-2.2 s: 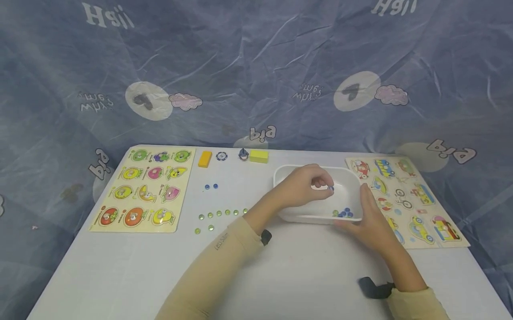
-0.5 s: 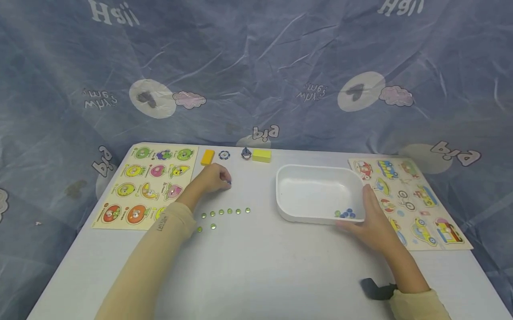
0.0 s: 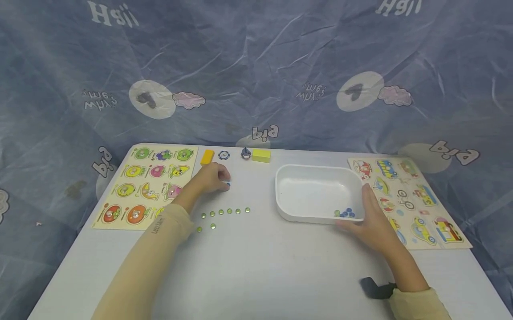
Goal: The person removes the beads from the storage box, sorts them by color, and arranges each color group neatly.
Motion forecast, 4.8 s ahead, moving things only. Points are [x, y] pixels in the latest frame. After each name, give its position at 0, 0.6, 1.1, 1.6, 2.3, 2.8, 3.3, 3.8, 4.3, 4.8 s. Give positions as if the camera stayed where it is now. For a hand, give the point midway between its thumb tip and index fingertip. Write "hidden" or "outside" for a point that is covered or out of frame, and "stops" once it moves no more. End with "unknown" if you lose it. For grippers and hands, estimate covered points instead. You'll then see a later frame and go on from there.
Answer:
green glass bead: [337, 212] [337, 212] [337, 212] [337, 212] [337, 212] [337, 211] [338, 210] [338, 188] [271, 180] [229, 210]
left hand: [235, 183] [237, 179] [306, 190] [336, 211] [336, 217] [342, 215] [343, 215] [345, 190] [279, 184] [232, 211]

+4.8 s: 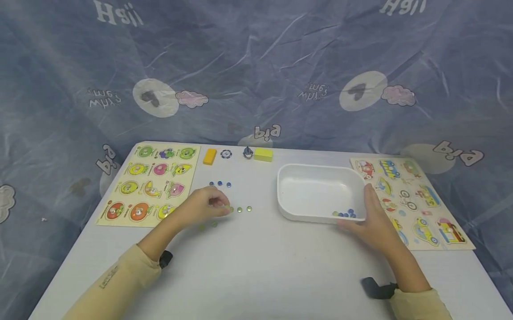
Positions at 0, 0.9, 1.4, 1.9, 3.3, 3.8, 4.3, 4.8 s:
green glass bead: [231, 208] [225, 223] stops
green glass bead: [335, 213] [335, 213] [335, 213] [335, 213] [335, 213] [339, 192] [274, 183] [238, 209]
left hand: [234, 210] [232, 226] [235, 222] [303, 215] [344, 214] [346, 195] [282, 187] [244, 212]

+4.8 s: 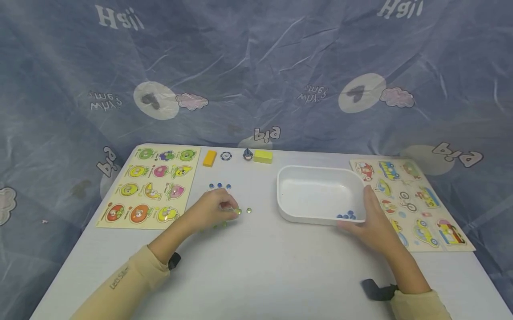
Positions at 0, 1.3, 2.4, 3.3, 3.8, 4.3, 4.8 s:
green glass bead: [238, 211] [234, 223] stops
left hand: [243, 214] [241, 226] [329, 207] [350, 214] [349, 218] [345, 217] [347, 210]

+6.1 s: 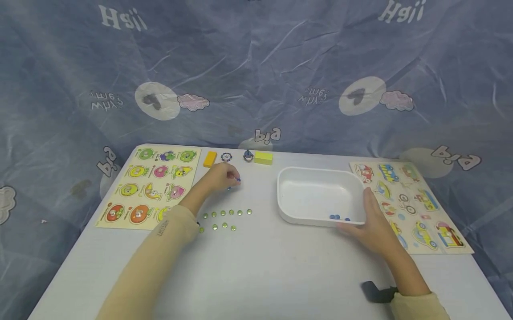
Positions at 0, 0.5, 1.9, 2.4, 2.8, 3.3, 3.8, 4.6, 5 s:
blue glass bead: [239, 180] [239, 185] [239, 191] [239, 191] [238, 194] [238, 194] [240, 188] stops
left hand: [245, 182] [245, 186] [254, 175] [254, 178] [245, 190] [243, 196] [246, 191] stops

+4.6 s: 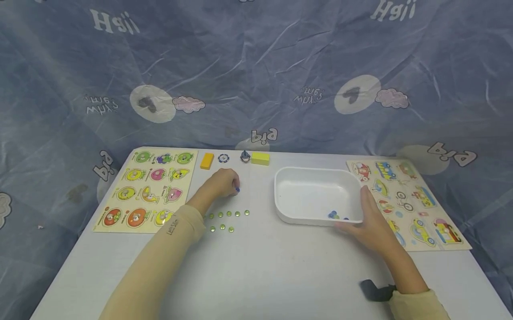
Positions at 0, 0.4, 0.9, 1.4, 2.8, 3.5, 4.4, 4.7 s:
blue glass bead: hidden hidden hidden hidden [334, 212] [287, 179] [246, 185] [248, 188]
left hand: [243, 192] [244, 189] [291, 185] [335, 205] [342, 214] [296, 182] [252, 187] [255, 188]

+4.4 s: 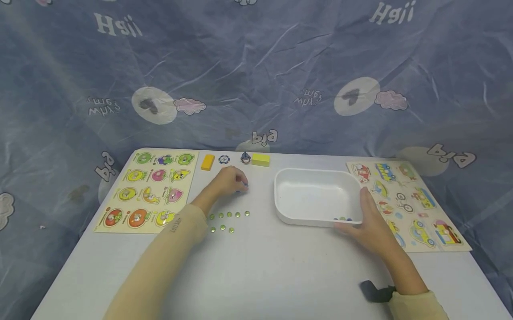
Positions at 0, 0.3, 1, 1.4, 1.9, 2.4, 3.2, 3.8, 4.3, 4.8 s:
blue glass bead: [335, 220] [335, 220] [335, 220] [335, 220] [335, 220] [335, 220] hidden hidden [334, 196] [292, 180]
left hand: [253, 187] [255, 189] [255, 190] [254, 190] [259, 181] [309, 187] [344, 218] [342, 221] [341, 199] [298, 182]

